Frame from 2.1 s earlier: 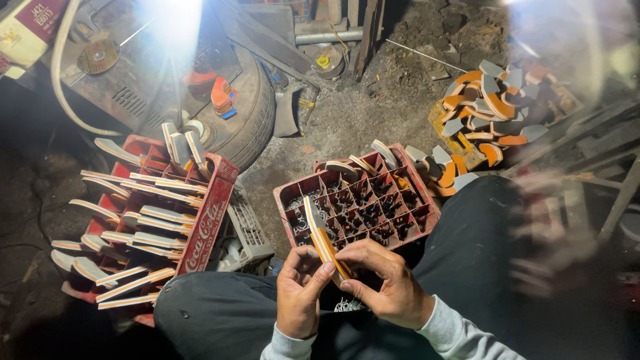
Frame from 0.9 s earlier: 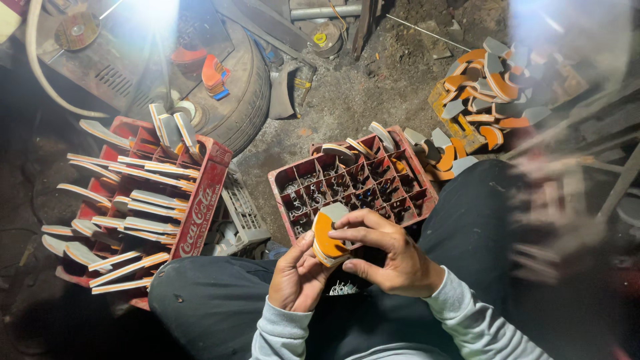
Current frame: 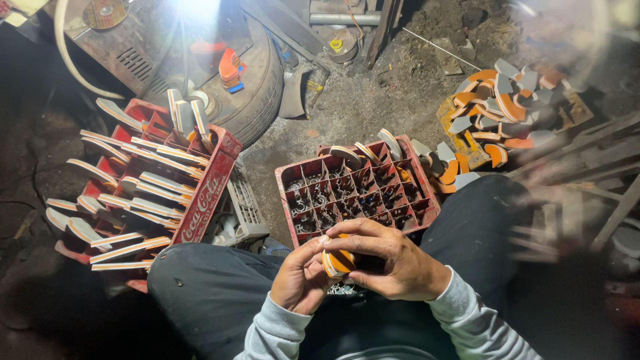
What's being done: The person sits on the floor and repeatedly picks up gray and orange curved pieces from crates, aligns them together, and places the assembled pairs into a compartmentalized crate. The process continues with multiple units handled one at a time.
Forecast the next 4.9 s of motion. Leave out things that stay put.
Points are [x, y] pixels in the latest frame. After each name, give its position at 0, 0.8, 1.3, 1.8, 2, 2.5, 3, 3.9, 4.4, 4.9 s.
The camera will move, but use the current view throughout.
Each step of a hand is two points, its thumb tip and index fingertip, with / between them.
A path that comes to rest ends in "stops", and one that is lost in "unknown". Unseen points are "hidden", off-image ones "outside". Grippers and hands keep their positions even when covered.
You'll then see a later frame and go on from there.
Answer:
gray and orange layered curved piece: [338, 260] [338, 243] [339, 240] [335, 237] [339, 225] [356, 232] [354, 234] [345, 259] [352, 256] [356, 263]
left hand: [318, 239]/[333, 234] [317, 237]/[332, 233] [322, 236]/[330, 232] [341, 249]/[331, 242] [355, 258]/[344, 249] [371, 271]/[363, 255] [370, 274]/[364, 256] [336, 275]/[346, 237] [340, 278]/[338, 253] [341, 276]/[346, 259]
right hand: [347, 282]/[326, 245] [362, 281]/[350, 231] [357, 278]/[344, 244] [359, 282]/[354, 251] [358, 253]/[354, 238] [365, 246]/[366, 243] [367, 249]/[370, 246] [359, 267]/[361, 259] [375, 267]/[370, 250] [362, 270]/[364, 262]

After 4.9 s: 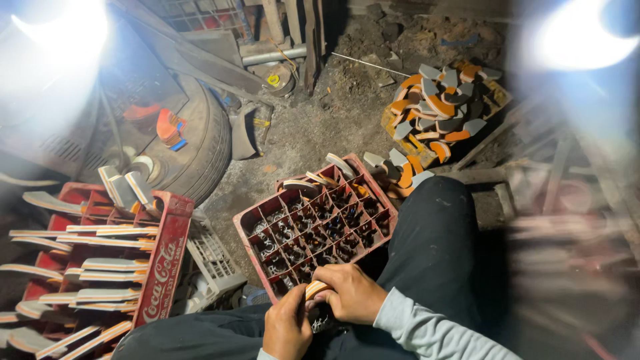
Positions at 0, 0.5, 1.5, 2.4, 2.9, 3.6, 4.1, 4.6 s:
gray and orange layered curved piece: [316, 289] [354, 212] [408, 162] stops
gray curved piece with striped edge: [299, 186] [299, 186] [295, 180] [278, 195] [228, 213] [214, 211] [251, 225] [273, 278]
thin orange curved piece: hidden hidden hidden hidden hidden [319, 167] [341, 198] [297, 255]
left hand: [307, 305]/[308, 287] [293, 263]/[283, 251] [290, 194]/[297, 177] [290, 230]/[275, 198] [247, 235]/[248, 228] [222, 223]/[237, 221] [235, 233]/[265, 232] [278, 269]/[291, 269]
right hand: [320, 296]/[322, 288] [374, 215]/[375, 204] [431, 135]/[427, 130] [284, 206]/[280, 203] [321, 185]/[317, 176] [317, 169]/[319, 165] [342, 174]/[334, 173] [303, 265]/[285, 244]

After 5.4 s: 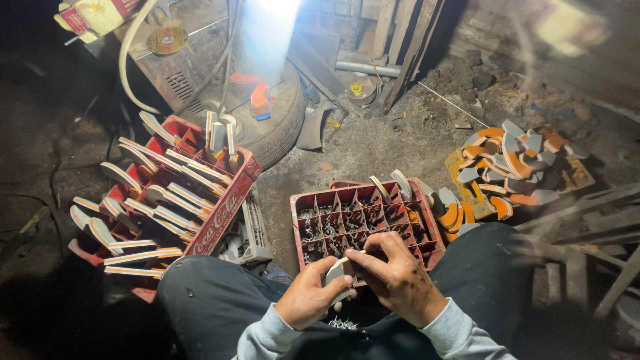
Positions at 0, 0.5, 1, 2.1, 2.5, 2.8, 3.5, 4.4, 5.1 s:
gray curved piece with striped edge: [338, 276] [332, 291] [344, 288] [342, 267] [338, 295] [341, 289] [346, 225] [323, 216] [324, 217]
thin orange curved piece: [358, 270] [362, 258] [365, 261] [364, 261] [355, 283] [358, 283] [356, 244] [326, 231] [326, 230]
left hand: [349, 278]/[351, 279] [329, 265]/[347, 274] [331, 271]/[350, 279] [337, 276]/[349, 276] [331, 277]/[352, 294] [354, 284]/[356, 290] [363, 265]/[353, 247] [336, 241]/[325, 236] [336, 242]/[324, 238]
right hand: [364, 276]/[348, 251] [379, 290]/[391, 230] [381, 278]/[386, 241] [375, 289]/[384, 238] [367, 297]/[356, 260] [362, 295]/[353, 267] [353, 242]/[358, 240] [367, 206]/[365, 199] [367, 204]/[369, 199]

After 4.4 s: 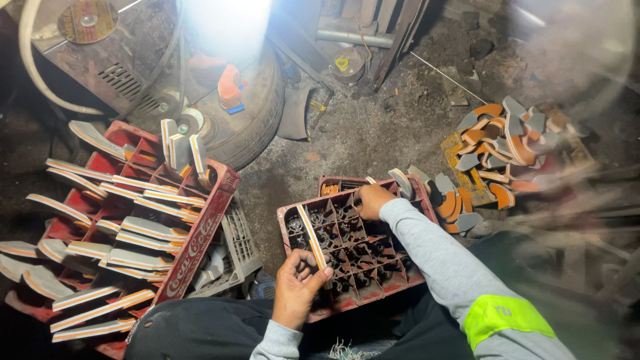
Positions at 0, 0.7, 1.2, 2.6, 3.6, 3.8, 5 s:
gray curved piece with striped edge: [313, 240] [314, 241] [314, 241] [338, 269] [323, 268] [323, 269] [323, 276]
thin orange curved piece: [317, 258] [317, 257] [318, 255] [338, 279] [325, 287] [326, 289] [316, 293]
thin orange curved piece: hidden hidden hidden [350, 283] [335, 287] [334, 286] [323, 278]
left hand: [330, 270]/[316, 264] [330, 270]/[315, 265] [331, 272]/[317, 266] [343, 288]/[333, 279] [324, 279]/[318, 270] [323, 281]/[318, 271] [302, 270]/[314, 262]
right hand: [359, 209]/[356, 200] [359, 208]/[360, 202] [356, 208]/[352, 195] [345, 263]/[347, 262] [342, 314]/[339, 288] [341, 312]/[336, 287] [353, 306]/[344, 285]

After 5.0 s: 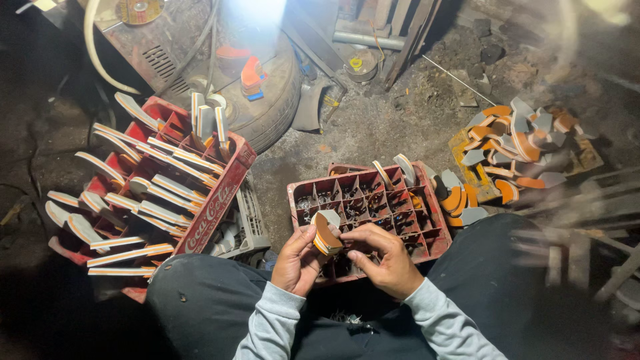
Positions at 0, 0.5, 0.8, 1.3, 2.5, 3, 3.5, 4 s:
gray curved piece with striped edge: [327, 232] [336, 258] [332, 255] [333, 257] [339, 252] [329, 235] [341, 235] [331, 242]
thin orange curved piece: [320, 246] [331, 262] [328, 260] [327, 260] [336, 255] [332, 241] [349, 249] [344, 258]
thin orange curved piece: [327, 234] [342, 258] [340, 257] [339, 258] [342, 251] [338, 239] [355, 246] [349, 255]
left hand: [308, 228]/[319, 224] [326, 241]/[334, 240] [323, 238]/[333, 240] [323, 239]/[330, 239] [326, 240]/[329, 240] [341, 241]/[329, 242] [346, 251]/[337, 232] [334, 243]/[342, 236]
right hand: [352, 256]/[345, 237] [347, 277]/[333, 233] [344, 273]/[333, 234] [343, 274]/[332, 235] [343, 271]/[346, 248] [349, 269]/[351, 256] [354, 266]/[358, 248] [351, 272]/[353, 258]

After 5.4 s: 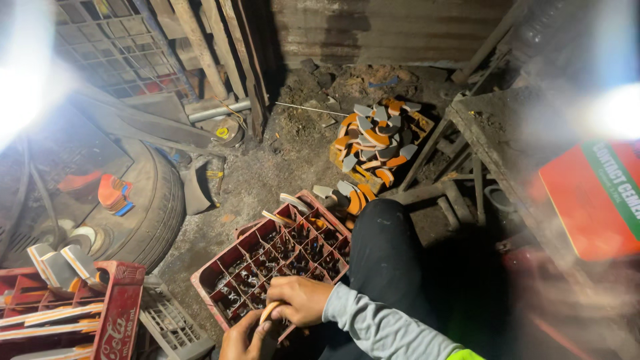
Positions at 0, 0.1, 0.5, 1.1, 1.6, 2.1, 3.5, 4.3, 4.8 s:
gray curved piece with striped edge: [270, 315] [265, 316] [270, 307] [315, 209] [349, 205] [360, 217] stops
gray curved piece with striped edge: [276, 218] [276, 218] [276, 218] [276, 218] [276, 218] [279, 218] [226, 286] [255, 294] [237, 347]
thin orange curved piece: hidden hidden hidden hidden hidden hidden hidden [289, 230] [265, 332]
left hand: [268, 323]/[269, 311] [267, 319]/[265, 306] [271, 311]/[270, 307] [261, 303]/[261, 304] [265, 305]/[263, 306] [264, 305]/[258, 301] [236, 305]/[234, 291] [243, 309]/[251, 312] outside/[241, 329]
right hand: [273, 319]/[274, 310] [257, 303]/[273, 302] [259, 276]/[275, 297] [339, 191]/[340, 202] [332, 200]/[337, 192] [280, 224]/[282, 217] [293, 227]/[288, 223] [281, 214]/[280, 217] [257, 342]/[262, 328]

